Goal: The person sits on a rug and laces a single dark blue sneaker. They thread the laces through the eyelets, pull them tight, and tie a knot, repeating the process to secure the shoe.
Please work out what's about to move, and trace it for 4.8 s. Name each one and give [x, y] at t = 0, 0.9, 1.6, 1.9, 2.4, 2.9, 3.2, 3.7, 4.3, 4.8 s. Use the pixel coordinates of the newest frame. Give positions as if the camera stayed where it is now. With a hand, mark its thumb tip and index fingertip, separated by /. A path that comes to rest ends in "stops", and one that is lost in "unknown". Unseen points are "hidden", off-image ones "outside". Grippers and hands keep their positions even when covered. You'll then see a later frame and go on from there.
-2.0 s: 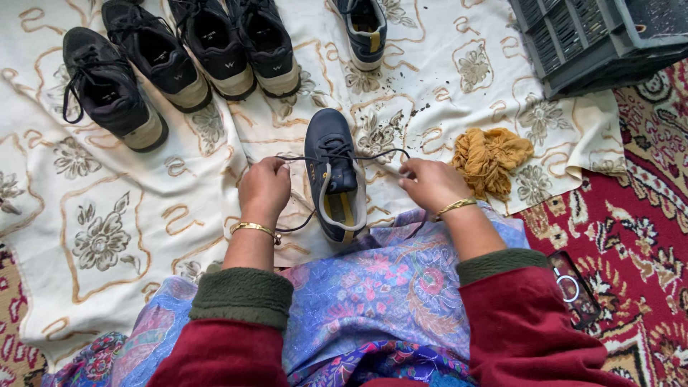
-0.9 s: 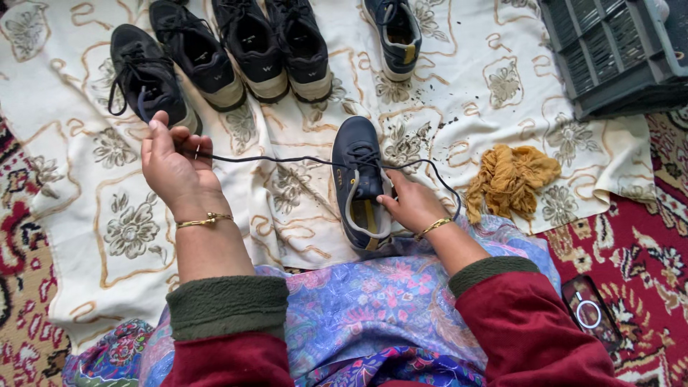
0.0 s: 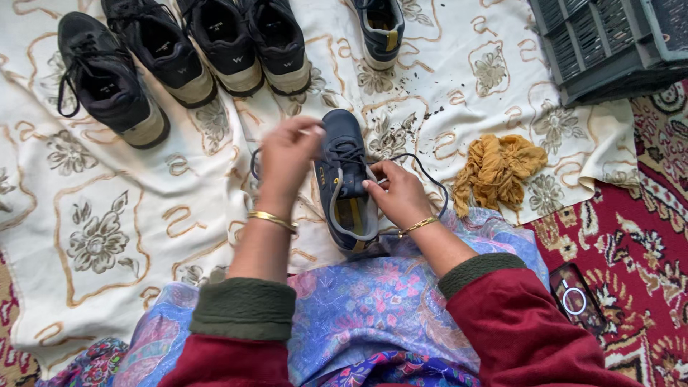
dark blue sneaker: [346, 178] [345, 163] [345, 162] [345, 162] [346, 162] [348, 163] [349, 163] [348, 162] [351, 165] [353, 166]
dark shoelace: [344, 157] [347, 148] [347, 147] [346, 149] [346, 147] [359, 156] [360, 157] [348, 145] [377, 167] [376, 165]
left hand: [319, 133]/[320, 126] [363, 168]/[362, 169] [365, 170]/[363, 171] [362, 171]/[361, 173] [364, 170]/[364, 169] [364, 164]/[360, 153] [354, 167]/[355, 156] [372, 166]/[373, 159] [383, 177]/[373, 163] [379, 177]/[373, 165]
right hand: [367, 184]/[373, 171] [380, 177]/[374, 169] [376, 179]/[374, 170] [376, 185]/[376, 166] [376, 184]/[374, 167] [378, 169]/[375, 170] [378, 170]/[375, 171] [379, 167]/[379, 173] [410, 156]/[405, 159] [394, 154]/[397, 151]

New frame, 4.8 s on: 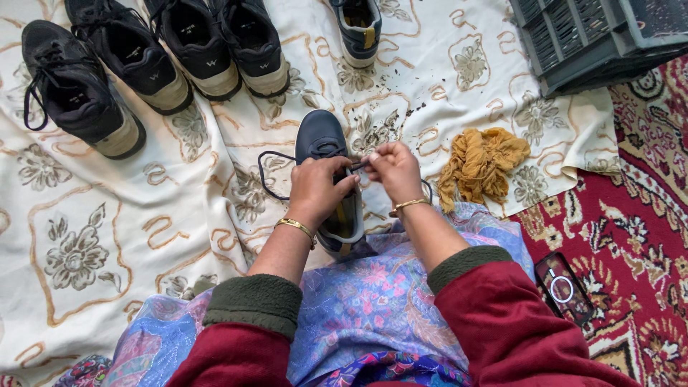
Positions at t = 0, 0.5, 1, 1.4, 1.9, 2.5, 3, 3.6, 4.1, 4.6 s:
dark blue sneaker: [329, 170] [337, 180] [345, 186] [336, 182] stops
dark shoelace: [355, 166] [385, 165] [400, 164] [374, 164] [334, 157] stops
left hand: [357, 180]/[350, 167] [360, 187]/[351, 174] [361, 190]/[338, 157] [340, 198]/[321, 181] [321, 187]/[317, 181] [312, 182]/[313, 178] [313, 185]/[314, 180] [313, 187]/[314, 179] [312, 186]/[313, 178] [318, 189]/[317, 179]
right hand: [372, 154]/[375, 150] [561, 138]/[555, 136] [608, 125]/[607, 127] [455, 131]/[454, 120] [335, 185]/[332, 172] [330, 183]/[329, 181] [328, 182]/[330, 183] [328, 182]/[330, 182] [328, 185]/[331, 186] [324, 187]/[328, 187]

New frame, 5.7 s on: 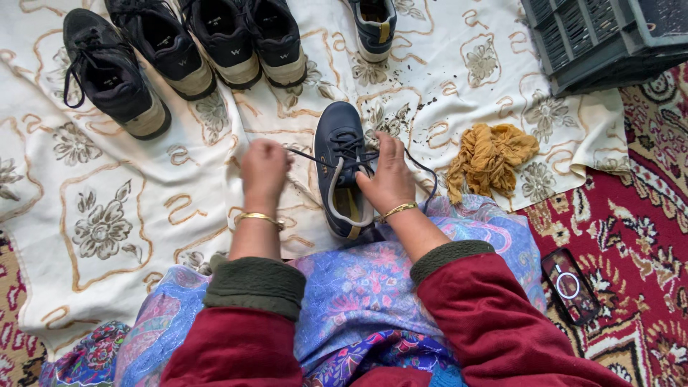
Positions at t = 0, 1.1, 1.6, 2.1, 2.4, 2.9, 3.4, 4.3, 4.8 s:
dark shoelace: [342, 151] [327, 162] [342, 152] [343, 151] [343, 151] [345, 152] [345, 150] [345, 146] [350, 140]
left hand: [277, 146]/[282, 151] [152, 129]/[157, 131] [256, 115]/[258, 116] [272, 120]/[273, 121] [284, 126]/[284, 126] [291, 129]/[290, 130] [295, 132]/[294, 132] [338, 133]/[344, 150] [346, 141]/[352, 147]
right hand: [358, 174]/[380, 133] [359, 178]/[387, 147] [360, 181]/[386, 147] [358, 184]/[384, 145] [356, 179]/[378, 148] [378, 145]/[377, 157] [438, 105]/[440, 111] [368, 150]/[358, 149] [363, 148]/[362, 138]

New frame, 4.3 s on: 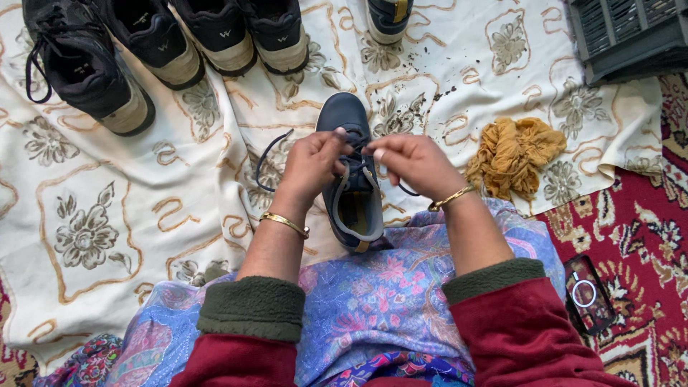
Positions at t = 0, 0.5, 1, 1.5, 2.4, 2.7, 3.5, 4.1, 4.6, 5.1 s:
dark blue sneaker: [349, 170] [349, 170] [349, 170] [348, 169] [341, 167] [343, 167] [343, 169] [308, 145] [323, 159] [327, 160]
dark shoelace: [351, 147] [357, 142] [352, 144] [348, 143] [340, 143] [342, 142] [343, 142] [308, 125] [295, 151] [323, 139]
left hand: [343, 132]/[350, 150] [352, 142]/[359, 148] [346, 174]/[336, 156] [341, 175]/[335, 165] [323, 173]/[325, 166] [322, 171]/[324, 165] [326, 160]/[323, 161] [279, 134]/[277, 138] [112, 111]/[121, 119] [315, 153]/[300, 147]
right hand: [377, 154]/[365, 151] [371, 152]/[370, 140] [365, 147]/[361, 142] [351, 165]/[351, 162] [338, 168]/[343, 167] [335, 168]/[340, 165] [339, 169]/[340, 165] [336, 185]/[363, 145] [367, 188]/[386, 158] [349, 176]/[364, 154]

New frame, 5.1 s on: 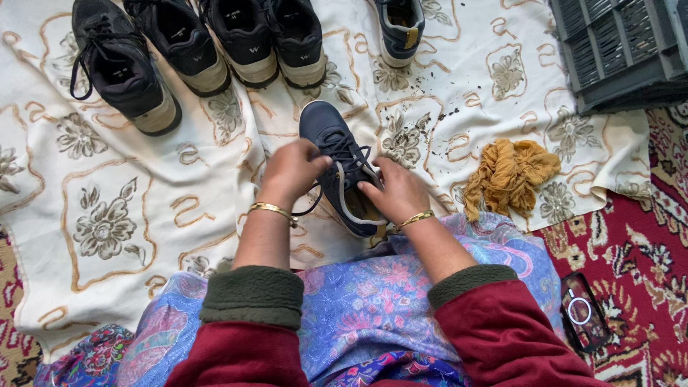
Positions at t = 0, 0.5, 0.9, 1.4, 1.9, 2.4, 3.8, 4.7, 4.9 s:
left hand: [330, 160]/[315, 155] [318, 153]/[308, 157] [287, 125]/[279, 135] [318, 130]/[330, 123] [336, 145]/[339, 135] [355, 169]/[357, 166] [333, 135]/[334, 127] [302, 165]/[298, 157] [307, 163]/[305, 154]
right hand: [361, 184]/[376, 164] [367, 172]/[371, 166] [363, 176]/[368, 167] [357, 178]/[365, 165] [358, 176]/[365, 162] [370, 171]/[363, 166] [368, 166]/[369, 150] [370, 176]/[368, 165] [369, 176]/[365, 165]

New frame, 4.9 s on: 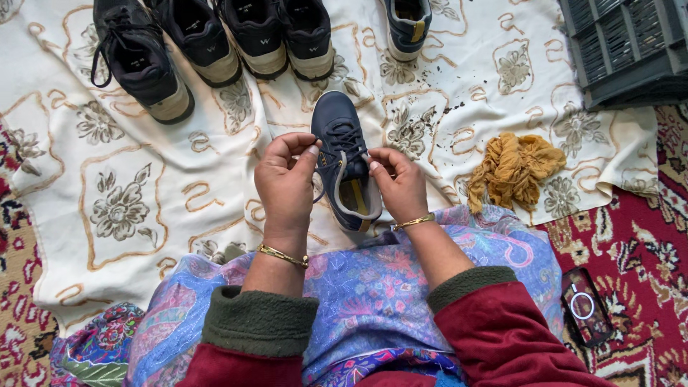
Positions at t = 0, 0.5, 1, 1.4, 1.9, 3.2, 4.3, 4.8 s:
dark blue sneaker: [344, 159] [340, 157] [337, 156] [335, 156] [332, 155] [330, 152] [332, 147] [332, 144]
left hand: [315, 147]/[313, 138] [347, 171]/[350, 165] [340, 179]/[340, 180] [330, 182]/[326, 175] [321, 176]/[327, 177] [321, 164]/[325, 157] [314, 160]/[322, 139] [317, 160]/[315, 124]
right hand: [373, 164]/[370, 153] [355, 182]/[357, 175] [352, 180]/[353, 173] [337, 189]/[352, 168] [356, 174]/[355, 165] [356, 173]/[347, 157] [353, 172]/[345, 154] [348, 168]/[344, 153]

